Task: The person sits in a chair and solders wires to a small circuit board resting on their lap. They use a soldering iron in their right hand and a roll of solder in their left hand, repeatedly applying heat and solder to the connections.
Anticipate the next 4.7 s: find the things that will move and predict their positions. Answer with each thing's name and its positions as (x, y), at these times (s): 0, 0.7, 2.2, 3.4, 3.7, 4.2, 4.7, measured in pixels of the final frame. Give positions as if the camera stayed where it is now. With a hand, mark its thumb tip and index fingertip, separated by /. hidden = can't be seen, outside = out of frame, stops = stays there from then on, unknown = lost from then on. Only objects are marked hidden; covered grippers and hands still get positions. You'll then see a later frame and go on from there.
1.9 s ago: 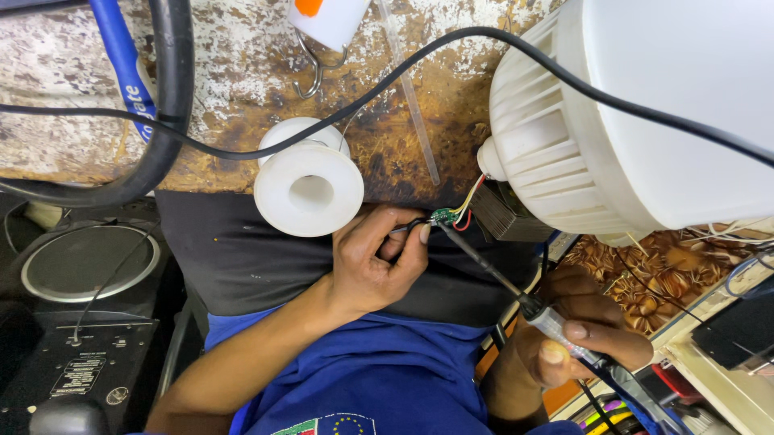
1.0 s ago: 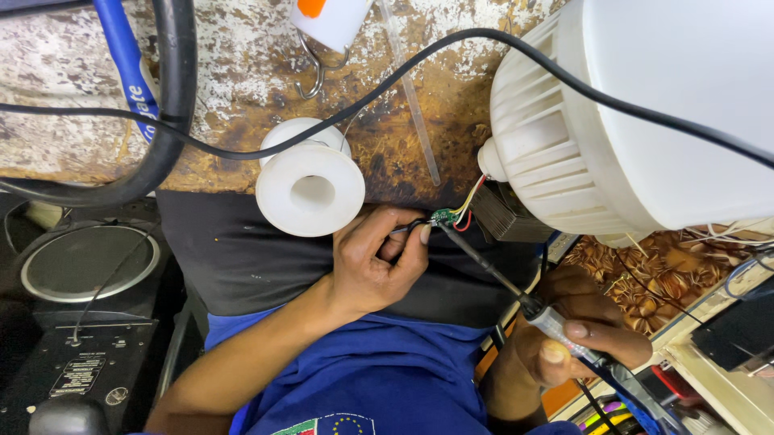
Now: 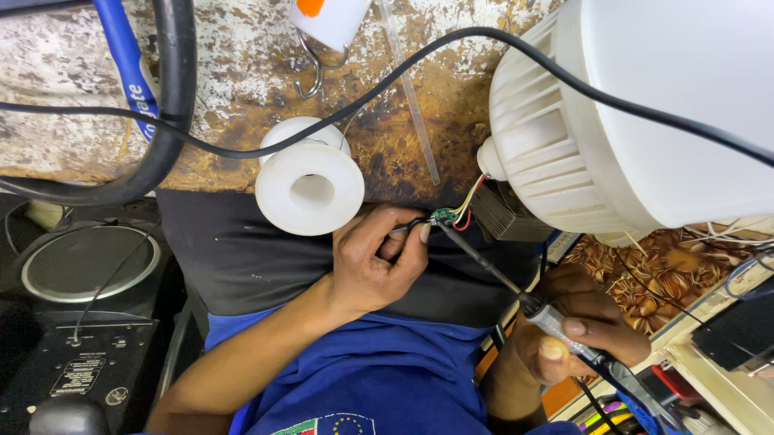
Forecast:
soldering iron: (547, 318) (549, 319) (547, 319) (586, 361) (549, 335) (505, 261) (522, 281)
left hand: (422, 223)/(419, 229) (422, 223)/(420, 228) (422, 224)/(419, 229) (423, 230)/(419, 242) (421, 230)/(418, 241) (421, 232)/(417, 243) (391, 265)/(353, 241)
right hand: (559, 346)/(580, 333) (560, 347)/(583, 333) (556, 346)/(581, 333) (624, 394)/(617, 367) (567, 353)/(562, 336) (513, 295)/(548, 274) (541, 322)/(568, 291)

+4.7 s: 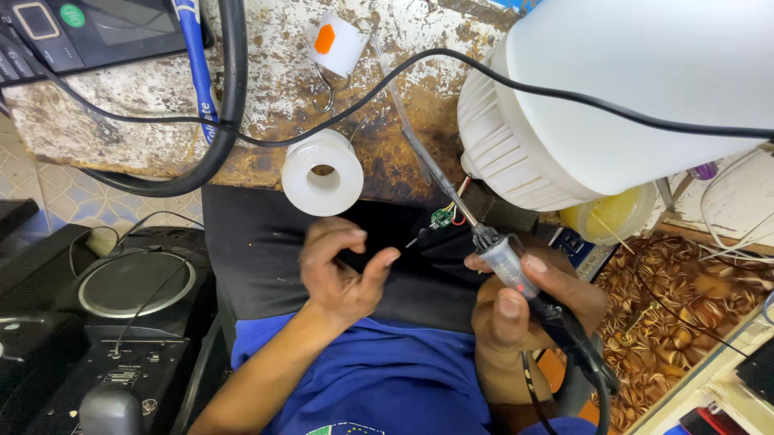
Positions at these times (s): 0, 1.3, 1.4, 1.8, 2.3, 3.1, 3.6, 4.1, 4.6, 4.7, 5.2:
soldering iron: (498, 255) (465, 237) (464, 237) (463, 237) (464, 237) (566, 293) (576, 315) (566, 305) (545, 300) stops
white spool of solder: (322, 174) (304, 203) (304, 202) (304, 203) (304, 202) (317, 183) stops
left hand: (391, 253)/(358, 233) (313, 204)/(295, 189) (313, 204)/(295, 189) (313, 205)/(295, 188) (312, 205)/(295, 188) (339, 257)/(258, 266) (407, 250)/(407, 225) (418, 234)/(413, 242) stops
right hand: (513, 288)/(539, 263) (474, 268)/(494, 236) (473, 269)/(495, 238) (473, 268)/(495, 237) (475, 267)/(495, 236) (589, 318)/(587, 293) (602, 340)/(602, 320) (590, 324)/(588, 318) (565, 316)/(581, 306) (563, 317)/(578, 306) (563, 323)/(553, 317)

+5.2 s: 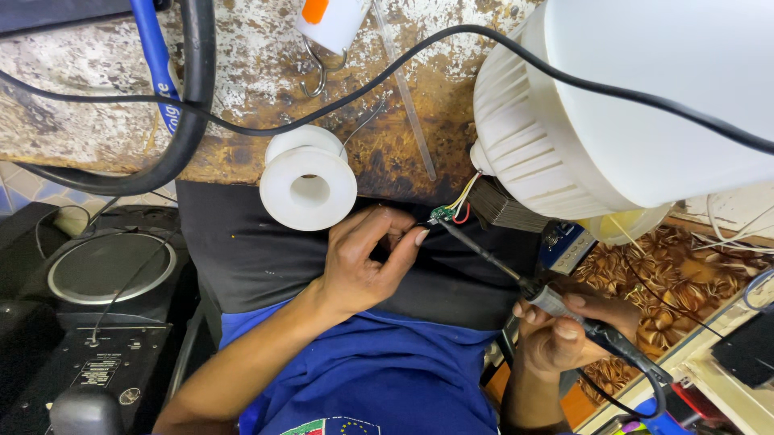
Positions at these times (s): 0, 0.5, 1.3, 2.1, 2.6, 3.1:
right hand: (567, 324)/(554, 315) (571, 320)/(583, 306) (568, 323)/(577, 306) (561, 327)/(576, 309) (563, 331)/(578, 314) (553, 338)/(569, 318)

